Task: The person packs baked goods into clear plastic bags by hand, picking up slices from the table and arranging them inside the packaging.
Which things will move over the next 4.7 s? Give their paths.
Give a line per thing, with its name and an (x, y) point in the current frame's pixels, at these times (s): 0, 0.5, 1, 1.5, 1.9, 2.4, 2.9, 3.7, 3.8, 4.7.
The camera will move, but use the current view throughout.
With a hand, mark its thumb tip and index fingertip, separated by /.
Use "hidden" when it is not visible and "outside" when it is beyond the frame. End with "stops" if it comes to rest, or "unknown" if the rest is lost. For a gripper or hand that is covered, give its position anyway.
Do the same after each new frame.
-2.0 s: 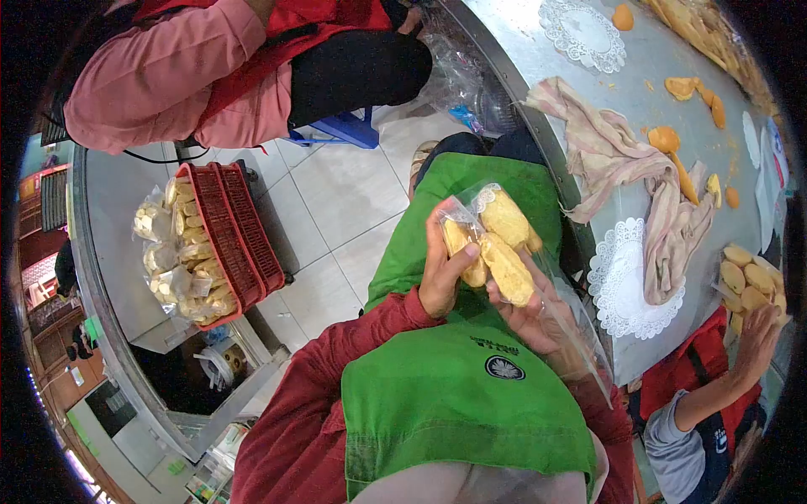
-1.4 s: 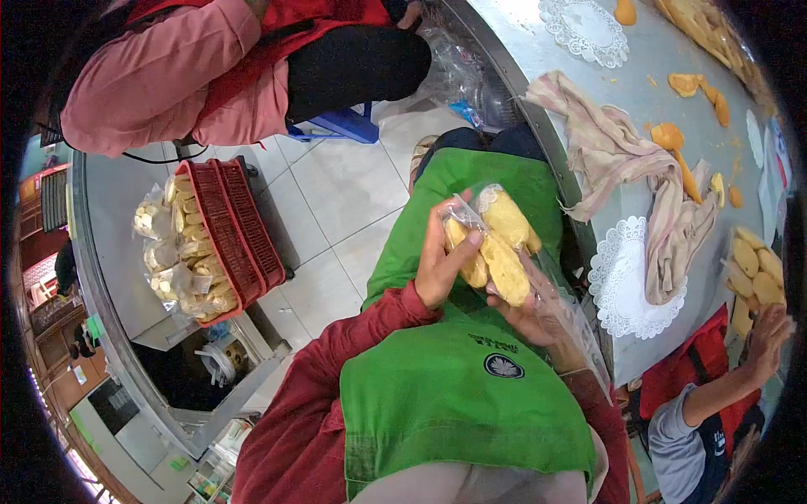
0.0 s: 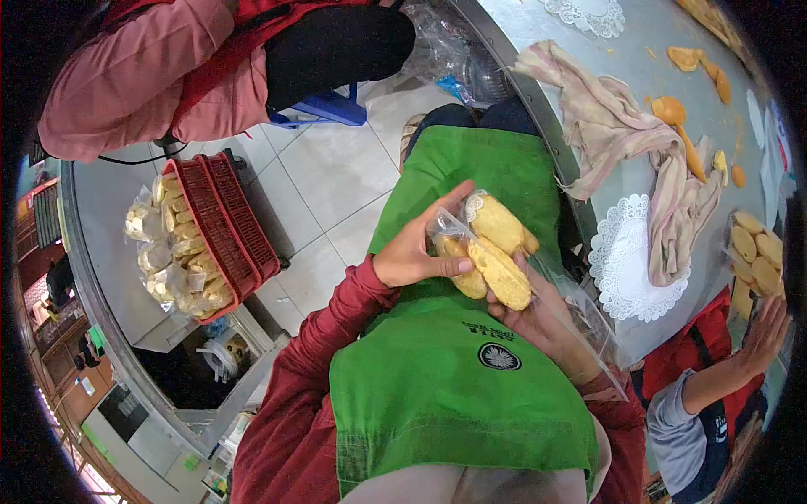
clear plastic bag being filled with toast slices: (498, 255) (500, 251) (498, 252) (504, 283) (495, 287) (495, 289) (493, 283) (511, 296) (507, 294) (498, 288)
left hand: (474, 272)/(468, 186) (478, 252)/(470, 180) (477, 257)/(469, 182) (487, 296)/(484, 215) (472, 297)/(476, 215) (473, 299)/(473, 214) (474, 294)/(473, 212) (492, 307)/(502, 223) (486, 303)/(497, 221) (469, 299)/(481, 217)
right hand: (525, 254)/(489, 254) (544, 277)/(493, 245) (529, 295)/(495, 256) (529, 334)/(499, 287) (520, 335)/(487, 288) (534, 330)/(490, 287) (524, 317)/(493, 274) (544, 318)/(500, 289) (547, 315)/(503, 283) (515, 334)/(494, 287)

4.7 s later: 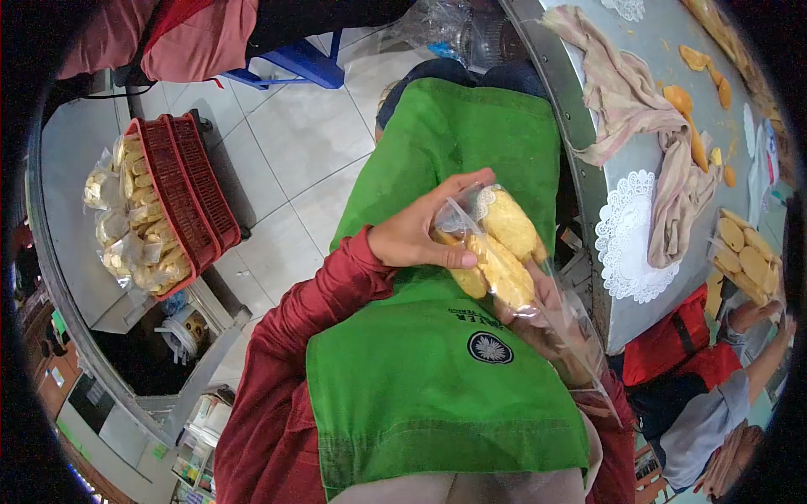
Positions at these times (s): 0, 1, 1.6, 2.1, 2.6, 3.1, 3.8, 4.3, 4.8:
clear plastic bag being filled with toast slices: (507, 253) (504, 248) (501, 244) (515, 250) (513, 247) (518, 256) (508, 243) (506, 239) (501, 236)
left hand: (476, 265)/(488, 173) (482, 250)/(488, 171) (479, 244)/(483, 167) (498, 265)/(507, 169) (496, 253)/(509, 172) (497, 269)/(508, 183) (487, 249)/(498, 170) (485, 234)/(498, 166) (483, 240)/(496, 165)
right hand: (530, 306)/(497, 254) (520, 282)/(506, 234) (517, 276)/(497, 236) (511, 291)/(506, 274) (513, 289)/(497, 255) (527, 308)/(499, 251) (505, 289)/(493, 250) (546, 242)/(494, 240) (530, 244)/(492, 240)

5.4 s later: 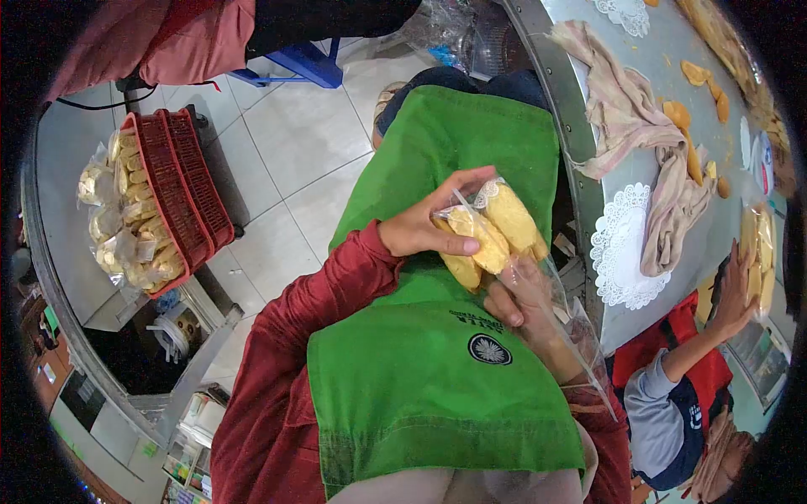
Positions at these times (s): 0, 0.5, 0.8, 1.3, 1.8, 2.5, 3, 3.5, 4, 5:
clear plastic bag being filled with toast slices: (499, 243) (500, 236) (494, 197) (473, 87) (479, 82) (376, 97) (421, 91) (421, 86) (450, 81) (497, 119)
long oval toast slice: (694, 163) (694, 163) (694, 163) (694, 163) (694, 163) (690, 147) (688, 125) (675, 113) stops
small rounded toast piece: outside outside outside outside outside outside outside outside (672, 15) (532, 122)
right hand: (507, 253)/(494, 256) (524, 242)/(500, 258) (517, 202)/(501, 209) (492, 73)/(461, 55) (486, 137)/(464, 98) (697, 163)/(704, 153) (679, 142)/(697, 126) (666, 14)/(666, 12) (667, 17)/(670, 6) (560, 134)/(544, 118)

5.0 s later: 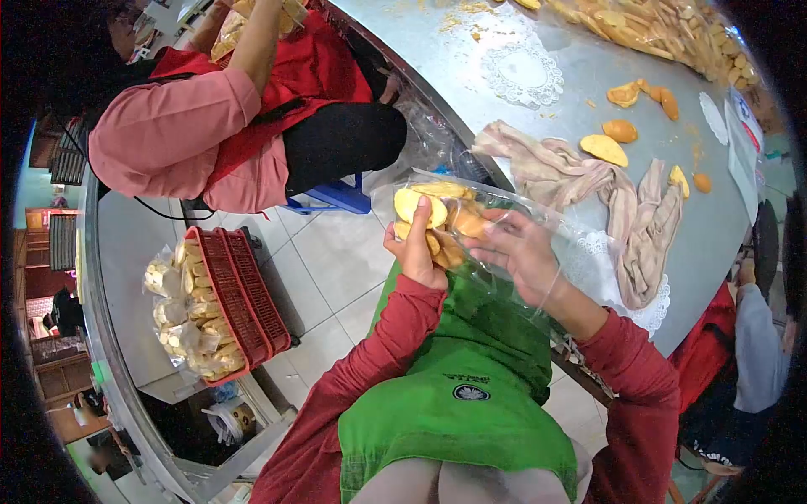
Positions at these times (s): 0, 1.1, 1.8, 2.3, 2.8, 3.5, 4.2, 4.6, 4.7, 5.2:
clear plastic bag being filled with toast slices: (454, 227) (456, 246) (461, 274) (463, 286) (466, 287) (461, 285) (416, 240) (416, 263) (416, 263) (383, 259)
small rounded toast piece: (469, 223) (470, 273) hidden hidden hidden hidden hidden hidden hidden hidden
left hand: (420, 202)/(416, 205) (382, 208)/(428, 187) (416, 225)/(444, 215) (428, 241)/(447, 234) (431, 241)/(450, 234) (431, 240)/(450, 231) (338, 202)/(382, 197) (358, 198)/(403, 186) (364, 196)/(405, 179) (357, 205)/(396, 194)
right hand: (486, 225)/(482, 216) (483, 285)/(479, 262) (475, 309)/(473, 296) (465, 318)/(464, 309) (465, 312)/(459, 306) (452, 312)/(447, 297) (629, 141)/(628, 125) (610, 151)/(609, 133) (611, 148)/(612, 133) (615, 154)/(606, 138)

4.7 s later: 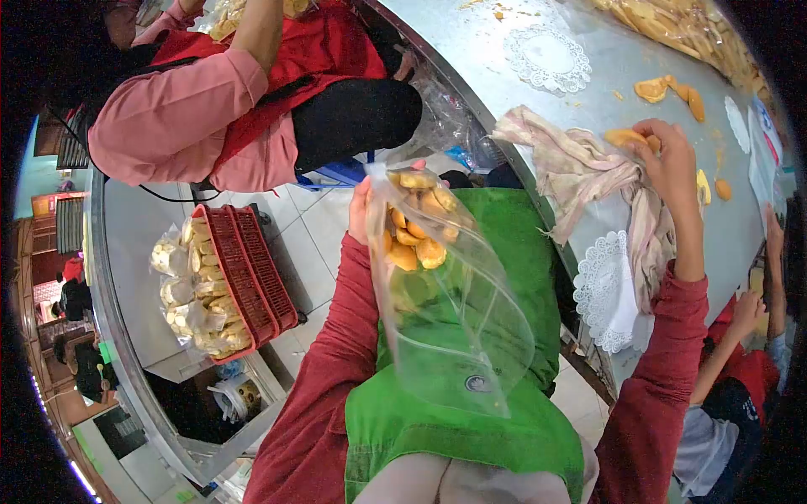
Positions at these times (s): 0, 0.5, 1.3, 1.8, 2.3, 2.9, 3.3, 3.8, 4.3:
clear plastic bag being filled with toast slices: (429, 252) (394, 245) (396, 235) (419, 241) (439, 216) (481, 248) (478, 263) (471, 272) (472, 272)
long oval toast slice: (624, 139) (628, 141) (606, 144) stops
short oval toast slice: (696, 105) (696, 105) (705, 121) (650, 105) (649, 240) (508, 284) (479, 275) (470, 286) hidden
left hand: (376, 180)/(420, 163) (368, 189)/(410, 177) (367, 192)/(408, 175) (379, 190)/(415, 177) (381, 188)/(422, 183) (442, 201)/(463, 187) (450, 216)/(468, 200) (447, 229)/(467, 215) (449, 231)/(469, 215)
right hand: (637, 145)/(639, 130) (642, 153)/(634, 135) (709, 107)/(703, 98) (671, 106)/(660, 88) (655, 268)/(644, 187) (524, 292)/(526, 265) (486, 287)/(491, 267) (474, 295)/(480, 278) (465, 295)/(470, 277)

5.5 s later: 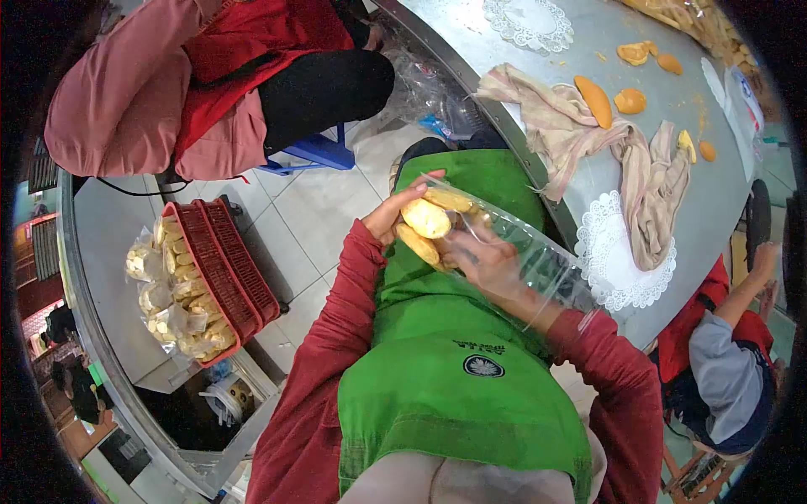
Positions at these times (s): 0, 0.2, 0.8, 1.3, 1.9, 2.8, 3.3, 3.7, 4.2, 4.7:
clear plastic bag being filled with toast slices: (454, 231) (454, 231) (458, 227) (459, 225) (452, 223) (376, 168) (319, 197) (330, 189) (327, 193) (315, 183)
large bulk plastic bag of toast slices: (683, 19) (683, 19) (683, 19) (683, 19) (683, 19) (683, 19) (683, 19) (683, 19) outside outside
left hand: (427, 184)/(445, 174) (425, 183)/(444, 175) (422, 178)/(443, 176) (422, 177)/(445, 175) (410, 178)/(434, 172) (327, 180)/(350, 148) (271, 209)/(287, 179) (285, 198)/(309, 169) (287, 192)/(304, 172) (290, 184)/(293, 169)
right hand: (458, 252)/(452, 236) (451, 248)/(441, 235) (446, 253)/(446, 243) (462, 228)/(460, 222) (444, 241)/(450, 229) (392, 207)/(385, 197) (516, 330)/(524, 297) (654, 296)/(659, 299) outside outside

